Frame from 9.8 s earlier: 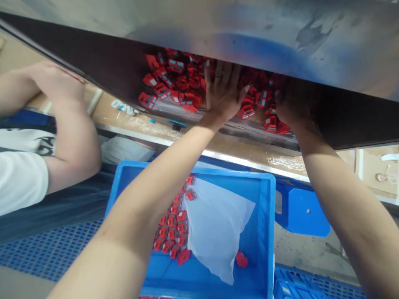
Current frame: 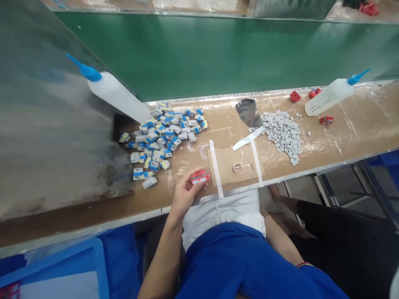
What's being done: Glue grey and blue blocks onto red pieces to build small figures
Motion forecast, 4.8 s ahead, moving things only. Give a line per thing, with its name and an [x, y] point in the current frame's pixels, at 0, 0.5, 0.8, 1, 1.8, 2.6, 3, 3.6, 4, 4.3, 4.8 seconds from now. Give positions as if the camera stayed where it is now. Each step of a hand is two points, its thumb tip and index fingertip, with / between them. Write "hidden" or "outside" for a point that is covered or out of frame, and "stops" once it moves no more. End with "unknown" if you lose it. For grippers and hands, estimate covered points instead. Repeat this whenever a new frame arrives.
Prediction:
red block piece with grey stripe: [200, 178] [204, 184] [208, 180] [216, 186] [225, 184] stops
cotton swab glue applicator: [244, 166] [244, 166] [244, 166] [244, 166] [242, 166] [242, 167] [245, 163] [235, 176] [234, 178] [233, 177] [241, 169]
left hand: [206, 178]/[203, 168] [210, 186]/[208, 180] [214, 187]/[209, 178] [222, 192]/[218, 181] [230, 188]/[227, 179] [230, 188]/[225, 175] [230, 188]/[225, 178] [231, 188]/[227, 178] [232, 189]/[227, 178] [232, 188]/[227, 178] [229, 187]/[226, 178]

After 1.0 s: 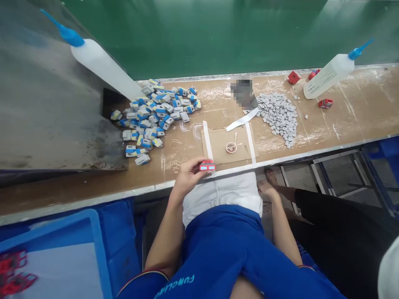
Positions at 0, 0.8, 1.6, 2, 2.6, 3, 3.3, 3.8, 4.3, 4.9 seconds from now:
red block piece with grey stripe: [207, 167] [217, 165] [216, 165] [217, 165] [219, 165] [219, 165] [219, 165] [217, 165] [198, 154] [203, 156]
cotton swab glue applicator: [238, 145] [234, 146] [233, 147] [237, 144] [225, 155] [225, 157] [223, 156] [232, 148] [234, 147] [236, 146]
left hand: [213, 172]/[210, 163] [221, 169]/[219, 160] [221, 169]/[217, 157] [221, 168]/[217, 160] [223, 169]/[219, 160] [224, 169]/[220, 159] [223, 169]/[219, 160] [220, 168]/[218, 159] [198, 158]/[198, 146] [205, 163]/[203, 149]
right hand: [250, 180]/[251, 180] [236, 144]/[233, 146] [236, 141]/[239, 147] [244, 136]/[245, 143] [226, 153]/[229, 157] [225, 158]/[228, 160] [221, 157]/[223, 161] [235, 148]/[236, 149] [235, 149]/[233, 140] [263, 122]/[260, 125]

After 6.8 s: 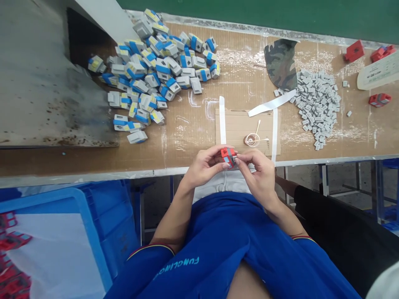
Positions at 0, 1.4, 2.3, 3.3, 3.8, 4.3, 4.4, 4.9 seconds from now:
red block piece with grey stripe: [228, 157] [229, 162] [232, 165] [230, 163] [230, 164] [229, 165] stops
small grey block: [234, 159] [235, 168] hidden [234, 171] hidden hidden hidden hidden
left hand: [231, 167]/[234, 150] [230, 171]/[237, 156] [231, 175]/[241, 158] [229, 174]/[237, 158] [230, 174]/[237, 161] [229, 175]/[238, 159] [229, 175]/[238, 162] [229, 177]/[237, 164]
right hand: [237, 159]/[236, 163] [235, 166]/[235, 172] [236, 171]/[242, 177] [233, 170]/[236, 177] [232, 172]/[239, 175] [234, 173]/[240, 178] [233, 174]/[239, 180] [231, 177]/[239, 183]

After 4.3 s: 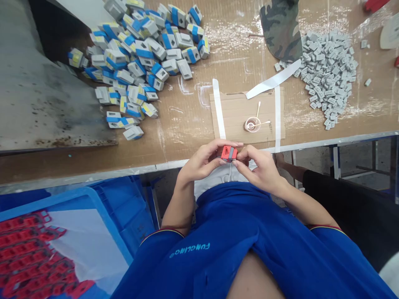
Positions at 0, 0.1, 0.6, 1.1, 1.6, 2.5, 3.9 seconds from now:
red block piece with grey stripe: [229, 154] [230, 155] [229, 157] [228, 155] [227, 158] [226, 158] [237, 148]
left hand: [229, 164]/[237, 147] [229, 164]/[238, 149] [229, 167]/[237, 152] [227, 164]/[236, 148] [227, 164]/[236, 153] [225, 169]/[233, 150] [241, 159]/[244, 142]
right hand: [234, 162]/[241, 166] [234, 162]/[241, 168] [232, 166]/[241, 172] [234, 163]/[236, 169] [232, 165]/[238, 174] [229, 167]/[230, 172] [266, 118]/[263, 126]

